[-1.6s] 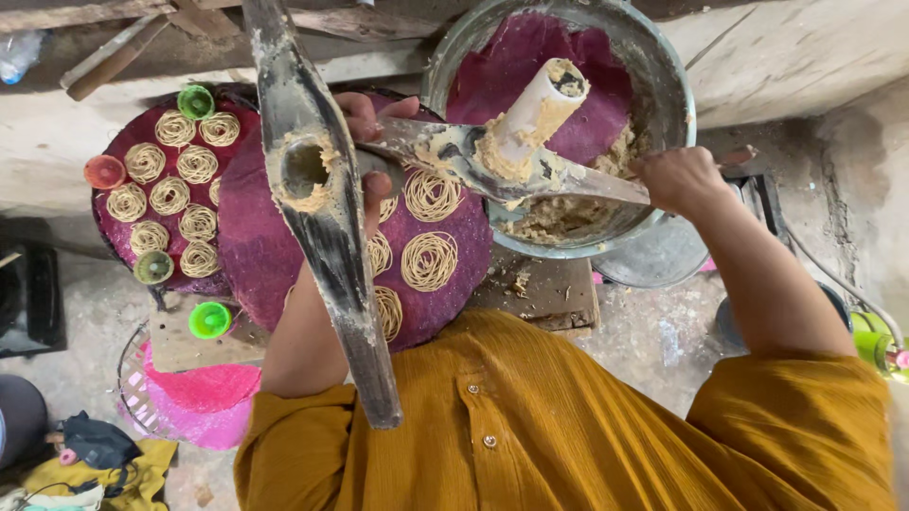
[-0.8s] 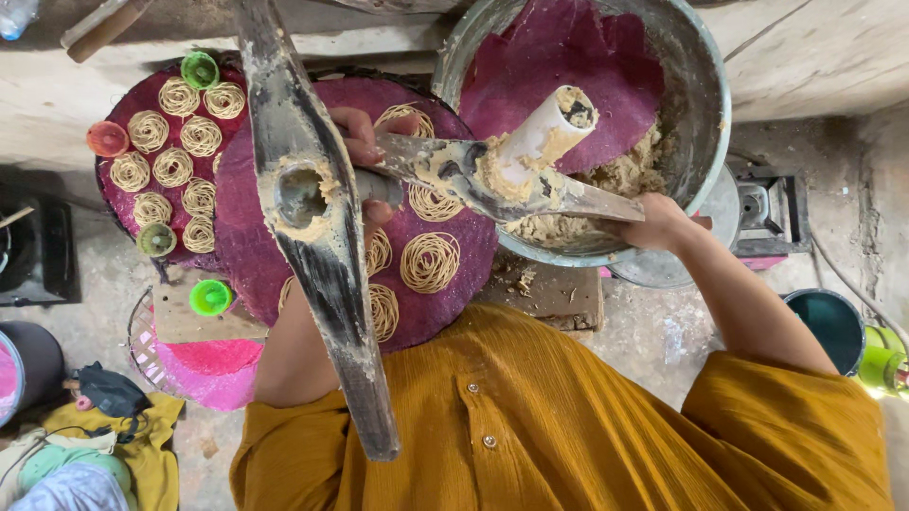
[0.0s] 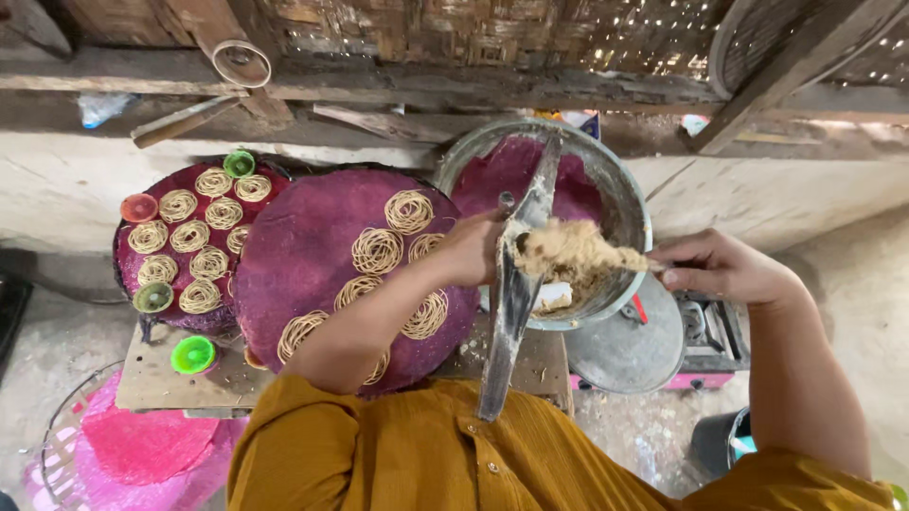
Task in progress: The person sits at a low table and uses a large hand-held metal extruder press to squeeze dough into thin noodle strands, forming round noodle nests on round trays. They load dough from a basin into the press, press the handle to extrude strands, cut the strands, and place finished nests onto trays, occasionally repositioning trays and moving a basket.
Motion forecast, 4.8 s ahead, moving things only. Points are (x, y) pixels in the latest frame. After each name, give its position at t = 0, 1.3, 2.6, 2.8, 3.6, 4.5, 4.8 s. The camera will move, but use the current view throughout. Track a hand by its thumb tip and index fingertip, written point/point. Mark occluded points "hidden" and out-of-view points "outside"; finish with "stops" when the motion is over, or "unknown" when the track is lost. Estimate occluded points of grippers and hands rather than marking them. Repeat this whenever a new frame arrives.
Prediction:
dark two-handled press barrel: (520, 255) (525, 247) (533, 291) (530, 286) (481, 243) (476, 238) (450, 240)
wooden press plunger with white piston: (534, 298) (554, 277) (504, 332) (505, 328) (488, 298) (505, 324) (485, 320)
dough-covered wooden spatula: (646, 263) (638, 296) (684, 338) (642, 334) (587, 319) (581, 335) (599, 347)
left hand: (521, 263)/(528, 236) (514, 254)/(508, 230) (514, 316)/(515, 292) (512, 295)/(514, 274) (482, 258)/(473, 238) (477, 256)/(465, 232) (471, 265)/(467, 216)
right hand: (666, 279)/(645, 261) (632, 302)/(657, 296) (605, 332)/(638, 316) (562, 331)/(597, 319) (579, 318)/(586, 305) (574, 342)/(583, 327) (599, 353)/(610, 334)

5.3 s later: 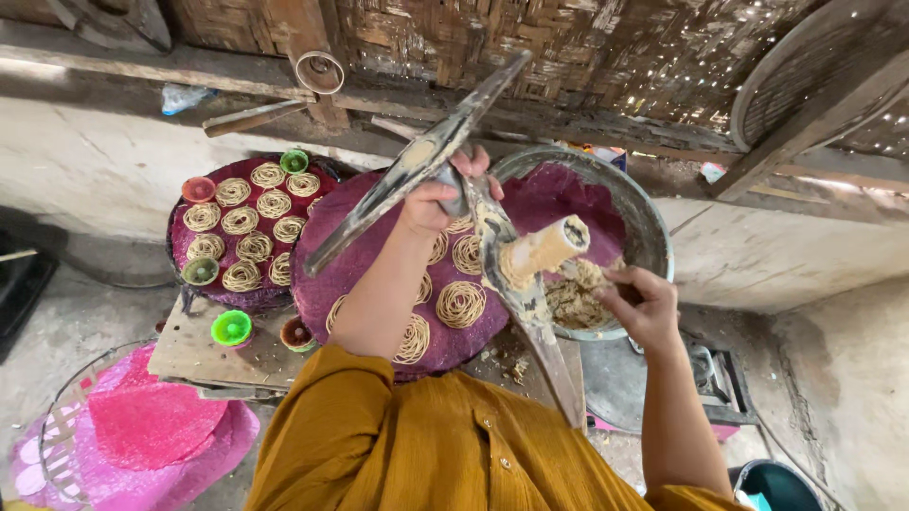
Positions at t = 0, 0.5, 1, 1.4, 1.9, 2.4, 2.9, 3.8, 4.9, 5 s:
dark two-handled press barrel: (423, 153) (412, 164) (447, 178) (364, 172) (409, 236) (447, 258) (390, 274) (225, 349) (390, 269) (397, 258)
wooden press plunger with white piston: (514, 267) (529, 231) (537, 190) (504, 190) (514, 329) (547, 250) (445, 264) (166, 356) (443, 224) (439, 214)
dough-covered wooden spatula: (608, 284) (604, 288) (597, 290) (630, 316) (617, 272) stops
left hand: (452, 195)/(464, 174) (469, 182)/(463, 158) (415, 145)/(470, 139) (403, 182)/(398, 135) (468, 270)/(463, 204) (452, 268)/(447, 231) (410, 276)/(394, 248) (222, 344)/(199, 302) (295, 187)/(298, 71) (288, 145)/(314, 79)
right hand: (598, 292)/(607, 279) (612, 302)/(624, 289) (601, 308)/(613, 300) (616, 312)/(628, 299) (573, 320)/(495, 325) (514, 307)/(582, 215) (454, 381)/(491, 248) (532, 252)/(498, 259) (522, 267)/(452, 297) (516, 255)/(464, 280)

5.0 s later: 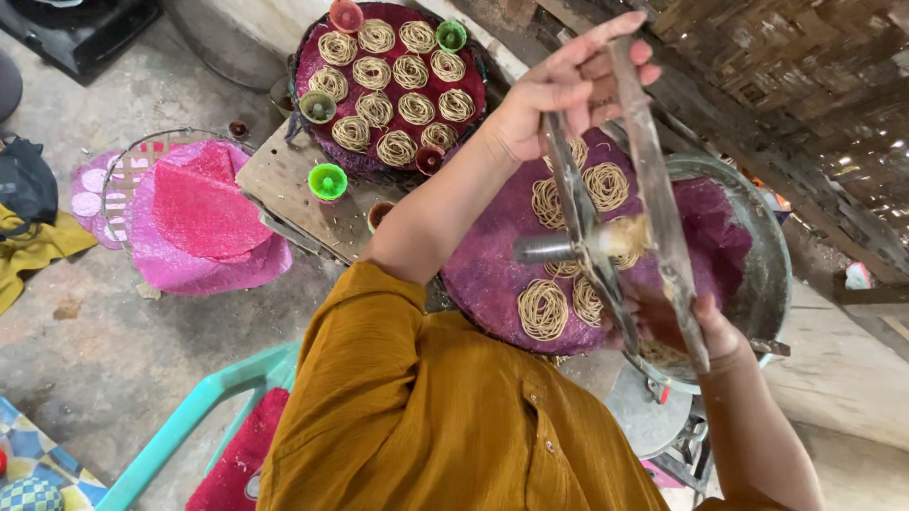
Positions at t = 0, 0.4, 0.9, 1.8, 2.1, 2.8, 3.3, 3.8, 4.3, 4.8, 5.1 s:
dark two-handled press barrel: (587, 241) (563, 238) (573, 226) (575, 216) (556, 285) (529, 315) (516, 307) (552, 252) (503, 218) (516, 217) (488, 224)
wooden press plunger with white piston: (660, 227) (615, 226) (625, 227) (618, 221) (602, 277) (568, 306) (548, 302) (590, 240) (529, 201) (533, 199) (506, 207)
left hand: (580, 84)/(636, 16) (501, 37)/(544, 72) (508, 24)/(546, 69) (533, 18)/(607, 36) (513, 83)/(584, 88) (445, 123)/(517, 110) (428, 137)/(497, 130) (473, 48)/(535, 43) (389, 33)/(452, 17) (374, 35)/(436, 10) (332, 34)/(400, 11)
right hand: (708, 308)/(608, 281) (662, 293)/(612, 290) (672, 317)/(638, 297) (649, 302)/(625, 286) (649, 342)/(597, 341) (623, 379)/(600, 381) (601, 378)/(588, 376) (649, 304)/(613, 317) (588, 240)/(578, 274) (594, 248)/(590, 235) (557, 254)/(551, 237)

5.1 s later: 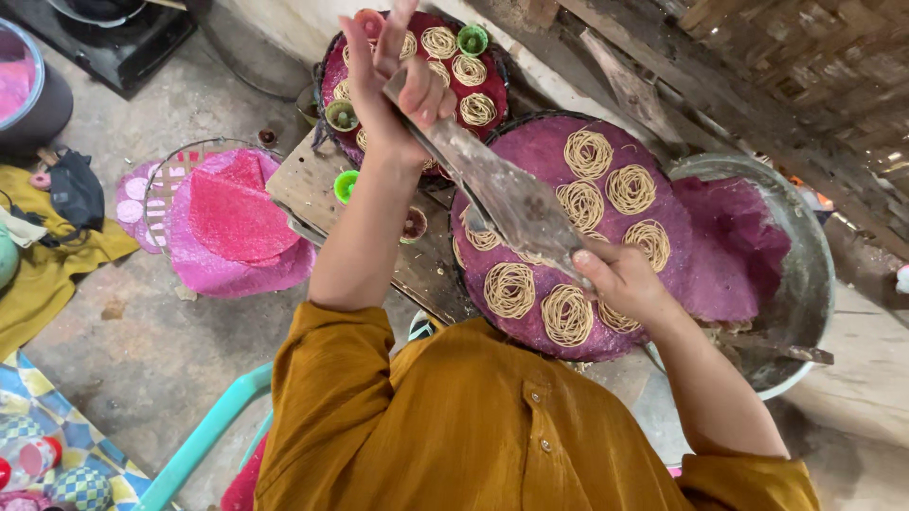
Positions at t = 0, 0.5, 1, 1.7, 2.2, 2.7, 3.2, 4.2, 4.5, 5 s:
dark two-handled press barrel: (504, 224) (539, 232) (690, 209) (671, 278) (720, 237) (757, 216) (743, 211) (728, 225) (722, 231) (712, 234)
wooden press plunger with white piston: (523, 207) (563, 223) (743, 208) (888, 482) (874, 334) (879, 320) (854, 283) (826, 291) (822, 299) (799, 298)
dough-covered wooden spatula: (767, 346) (767, 346) (767, 346) (767, 346) (789, 358) (810, 370) (831, 382) (785, 363) (772, 365) (802, 381)
left hand: (347, 36)/(413, 10) (431, 58)/(505, 43) (667, 228)/(662, 207) (627, 279)/(622, 255) (769, 294)/(806, 255) (777, 268)/(810, 239) (766, 253)/(790, 222) (768, 249)/(782, 231) (764, 250)/(778, 233) (749, 256)/(762, 239)
right hand: (577, 255)/(571, 237) (613, 278)/(596, 269) (752, 289)/(751, 254) outside (870, 399)/outside (734, 349)/(736, 329) (824, 383)/(814, 378) (765, 359)/(760, 359) (745, 355)/(740, 360) (786, 378)/(785, 375)

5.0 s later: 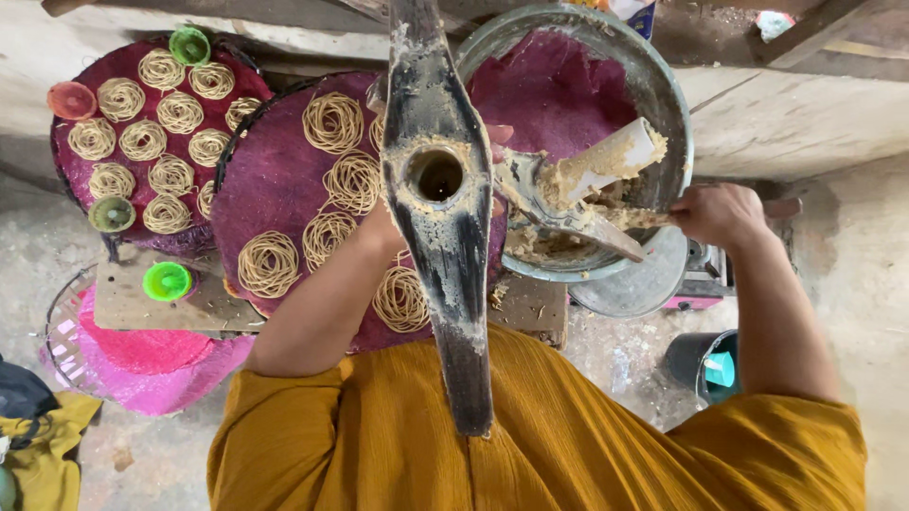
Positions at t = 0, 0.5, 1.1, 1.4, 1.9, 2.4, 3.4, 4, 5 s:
dark two-handled press barrel: (436, 175) (547, 164) (576, 191) (497, 156) (414, 132) (424, 141) (585, 165) (563, 142) (558, 109)
wooden press plunger with white piston: (557, 193) (582, 224) (547, 245) (544, 231) (532, 192) (525, 200) (547, 231) (540, 223) (551, 192)
dough-covered wooden spatula: (682, 216) (799, 201) (753, 202) (724, 207) (612, 231) (614, 238) (767, 199) (789, 216) (768, 183)
left hand: (479, 180)/(497, 144) (544, 195)/(547, 162) (562, 211)/(567, 186) (506, 192)/(512, 163) (457, 159)/(463, 115) (472, 182)/(475, 135) (558, 177)/(564, 156) (556, 169)/(549, 142) (546, 132)/(542, 130)
right hand: (669, 218)/(672, 212) (805, 220)/(790, 200) (752, 221)/(738, 195) (710, 219)/(723, 200) (587, 234)/(583, 230) (581, 244)/(580, 241) (699, 192)/(698, 179) (757, 218)/(780, 187) (744, 171)/(786, 163)

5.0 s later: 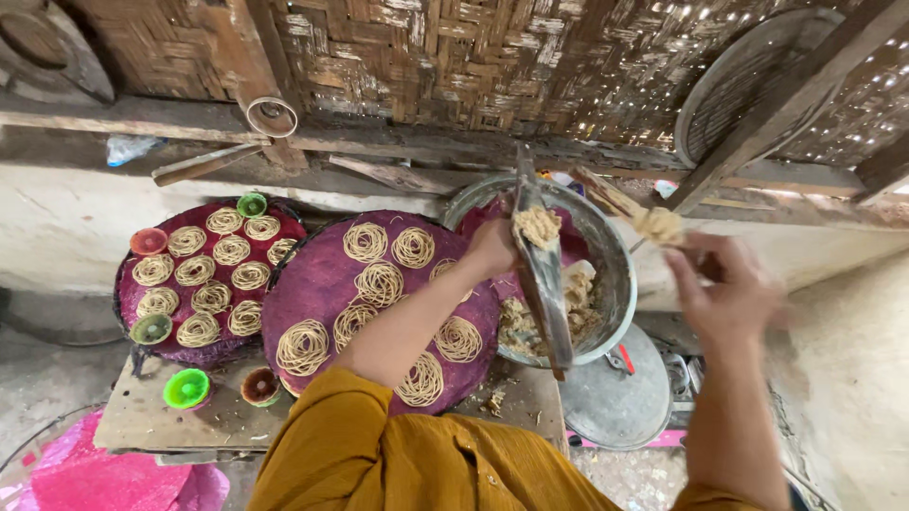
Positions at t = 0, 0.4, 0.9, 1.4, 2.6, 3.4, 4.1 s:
dark two-handled press barrel: (537, 231) (549, 239) (550, 241) (520, 233) (502, 210) (475, 188) (477, 218)
wooden press plunger with white piston: (540, 291) (547, 302) (543, 307) (537, 312) (545, 266) (539, 238) (533, 265)
dough-covered wooden spatula: (675, 238) (627, 271) (621, 276) (617, 305) (661, 309) (647, 318) (661, 333)
left hand: (530, 246)/(527, 247) (538, 241)/(532, 238) (543, 256)/(537, 246) (543, 246)/(542, 242) (529, 220)/(530, 203) (497, 194)/(496, 185) (502, 231)/(500, 215)
right hand: (663, 241)/(686, 235) (617, 275)/(634, 269) (610, 278)/(626, 274) (611, 309)/(625, 296) (655, 313)/(673, 311) (643, 329)/(659, 318) (656, 343)/(675, 327)

